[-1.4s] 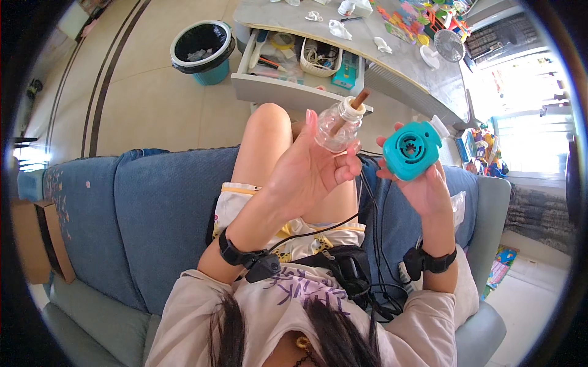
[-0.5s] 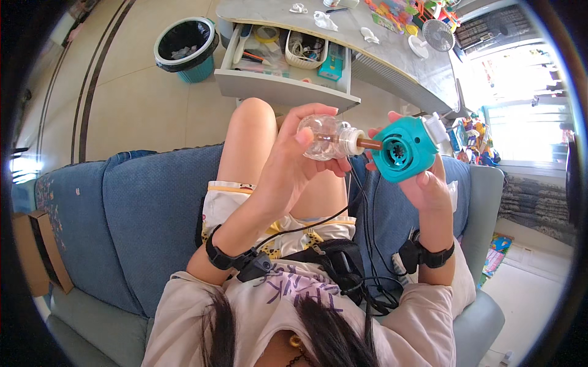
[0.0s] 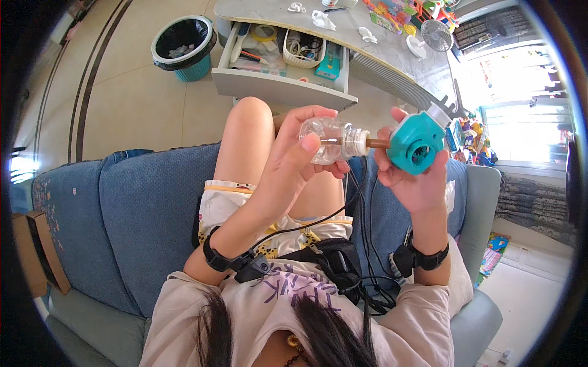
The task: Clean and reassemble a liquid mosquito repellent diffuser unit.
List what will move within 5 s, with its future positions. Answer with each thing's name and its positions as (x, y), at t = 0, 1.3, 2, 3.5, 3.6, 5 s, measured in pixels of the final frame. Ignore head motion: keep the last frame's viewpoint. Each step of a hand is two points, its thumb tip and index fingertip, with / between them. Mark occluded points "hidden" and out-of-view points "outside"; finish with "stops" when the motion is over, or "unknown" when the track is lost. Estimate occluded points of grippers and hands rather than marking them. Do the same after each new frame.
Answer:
clear repellent bottle with brown wick: (331, 141) (346, 287) (329, 129) (338, 145) (338, 145) (352, 158)
teal and white plug-in diffuser: (416, 143) (421, 156) (381, 160) (325, 219) stops
left hand: (312, 126)/(328, 112) (250, 307)/(399, 252) (292, 121)/(339, 126) (314, 140)/(337, 130) (313, 138)/(338, 131) (341, 167)/(345, 138)
right hand: (459, 153)/(391, 110) (462, 169)/(394, 119) (413, 141)/(360, 138) (382, 123)/(383, 111) (383, 123)/(384, 111) (398, 156)/(386, 133)

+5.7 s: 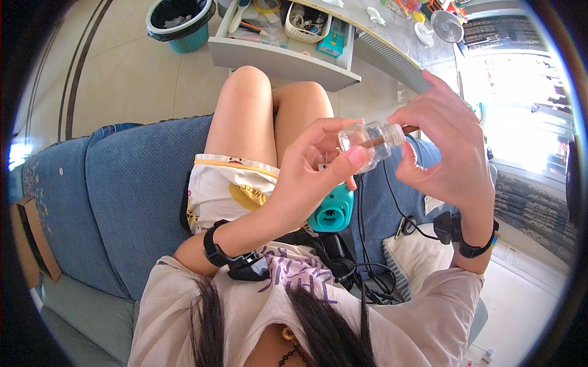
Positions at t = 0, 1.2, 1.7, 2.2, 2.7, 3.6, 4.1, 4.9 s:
clear repellent bottle with brown wick: (369, 144) (318, 114) (277, 69) (282, 67) (272, 48) outside outside outside
teal and white plug-in diffuser: (331, 207) (304, 206) (292, 179) (294, 177) (286, 120) (296, 9) (295, 18) (311, 17)
left hand: (364, 154)/(358, 123) (262, 138)/(335, 97) (217, 80)/(301, 57) (224, 80)/(312, 66) (233, 44)/(287, 43) outside outside/(298, 2) outside
right hand: (417, 141)/(404, 122) (448, 138)/(460, 124) (414, 133)/(424, 131) (401, 127)/(405, 136) (379, 66)/(381, 49) outside outside (300, 41)/(310, 50)

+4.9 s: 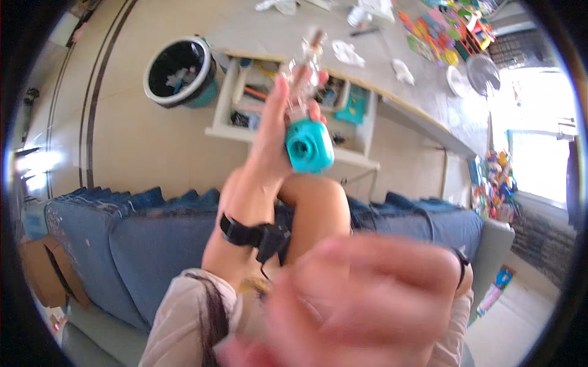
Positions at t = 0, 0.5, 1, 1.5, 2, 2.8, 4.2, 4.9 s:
clear repellent bottle with brown wick: (301, 73) (327, 255) (298, 300) (300, 328) (305, 312) (328, 297) (331, 307) (323, 280)
teal and white plug-in diffuser: (309, 144) (318, 295) (303, 326) (301, 326) (370, 315) (363, 316) (370, 307) (357, 304)
left hand: (276, 76)/(310, 70) (286, 278)/(341, 227) (267, 323)/(321, 281) (284, 349)/(291, 302) (296, 322)/(296, 299) (321, 308)/(314, 286) (324, 319)/(322, 288) (321, 295)/(320, 264)
right hand: (274, 263)/(285, 273) outside (349, 347)/(355, 320) (337, 308)/(314, 283) (379, 349)/(411, 279) (363, 342)/(403, 289) (374, 328)/(396, 289) (360, 318)/(372, 292)

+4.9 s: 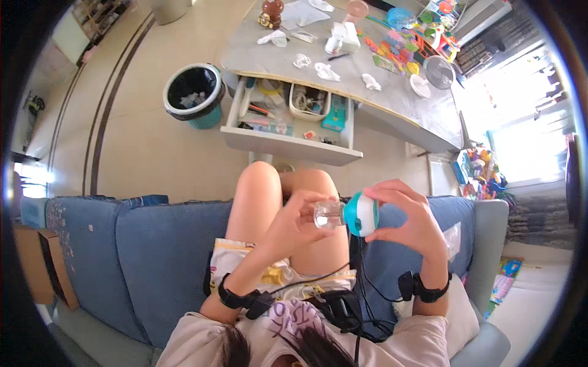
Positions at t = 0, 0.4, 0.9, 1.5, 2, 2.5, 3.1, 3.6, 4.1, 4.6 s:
clear repellent bottle with brown wick: (329, 215) (319, 154) (320, 137) (320, 134) (317, 133) (271, 104) (245, 90) (252, 87) (282, 134) (328, 184)
teal and white plug-in diffuser: (362, 215) (345, 142) (345, 126) (345, 122) (341, 117) (269, 87) (241, 77) (248, 74) (303, 113) (358, 173)
large crumpled white tissue: (274, 39) (274, 39) (274, 39) (274, 39) (274, 39) (274, 39) (274, 39) (298, 33) (326, 105) (369, 135)
left hand: (329, 234)/(324, 197) (325, 170)/(326, 140) (328, 151)/(327, 123) (327, 148)/(328, 120) (325, 146)/(323, 118) (280, 103)/(265, 83) (222, 77)/(235, 76) (237, 73)/(240, 73) (311, 138)/(287, 94) (353, 203)/(343, 145)
right hand: (369, 236)/(370, 194) (350, 164)/(353, 122) (373, 128)/(352, 107) (355, 124)/(353, 98) (357, 126)/(350, 89) (318, 72)/(317, 60) (271, 55)/(268, 44) (299, 43)/(304, 32) (317, 133)/(330, 115) (386, 148)/(382, 149)

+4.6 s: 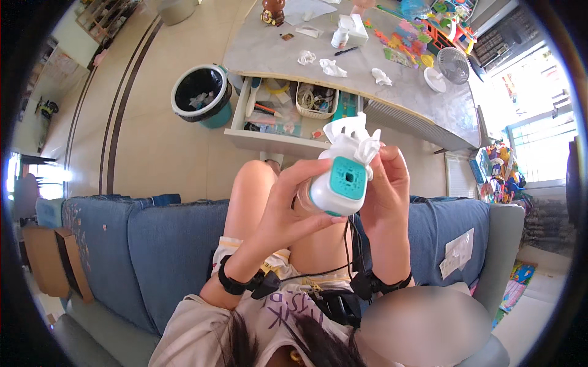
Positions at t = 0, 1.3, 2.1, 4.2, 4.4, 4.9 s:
clear repellent bottle with brown wick: (306, 197) (318, 195) (316, 195) (285, 183) (279, 181) (308, 176)
teal and white plug-in diffuser: (340, 185) (339, 173) (337, 188) (318, 177) (314, 172) (349, 159)
large crumpled white tissue: (353, 142) (348, 174) (350, 158) (364, 158) (371, 160) (384, 170)
left hand: (337, 217)/(320, 156) (331, 201)/(330, 157) (330, 205)/(322, 161) (324, 199)/(286, 146) (322, 198)/(283, 144) (318, 196)/(299, 153)
right hand: (374, 156)/(371, 157) (336, 195)/(354, 181) (335, 176)/(355, 164) (355, 153)/(334, 129) (376, 146)/(338, 129) (347, 170)/(360, 129)

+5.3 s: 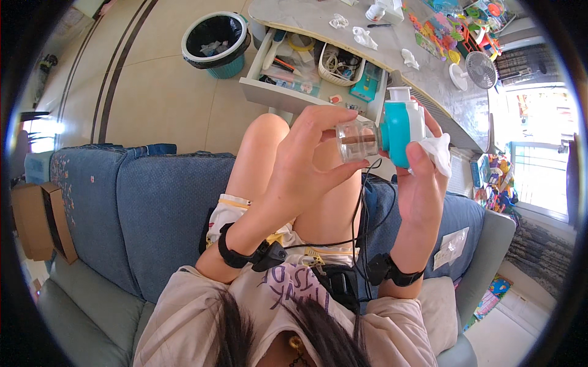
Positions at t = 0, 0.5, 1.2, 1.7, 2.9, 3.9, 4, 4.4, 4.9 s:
clear repellent bottle with brown wick: (358, 140) (350, 149) (345, 153) hidden (345, 164) (334, 140) (333, 139) (322, 135) (325, 139)
teal and white plug-in diffuser: (404, 131) (382, 133) (376, 135) (384, 135) (376, 148) (371, 141) (369, 143) (360, 138) (362, 151)
large crumpled white tissue: (435, 152) (403, 165) (394, 164) (400, 154) (413, 151) (404, 166) (400, 169) (407, 173) (408, 153)
left hand: (364, 163)/(355, 113) (362, 171)/(374, 107) (363, 165)/(368, 100) (369, 176)/(387, 122) (366, 174)/(375, 111) (361, 178)/(357, 101) (368, 186)/(352, 105) (363, 185)/(329, 90) (361, 198)/(333, 108)
right hand: (410, 143)/(413, 107) (365, 158)/(402, 104) (360, 153)/(393, 100) (357, 146)/(390, 114) (390, 141)/(390, 106) (364, 168)/(389, 105) (358, 168)/(389, 105) (412, 181)/(389, 106) (385, 138)/(386, 109)

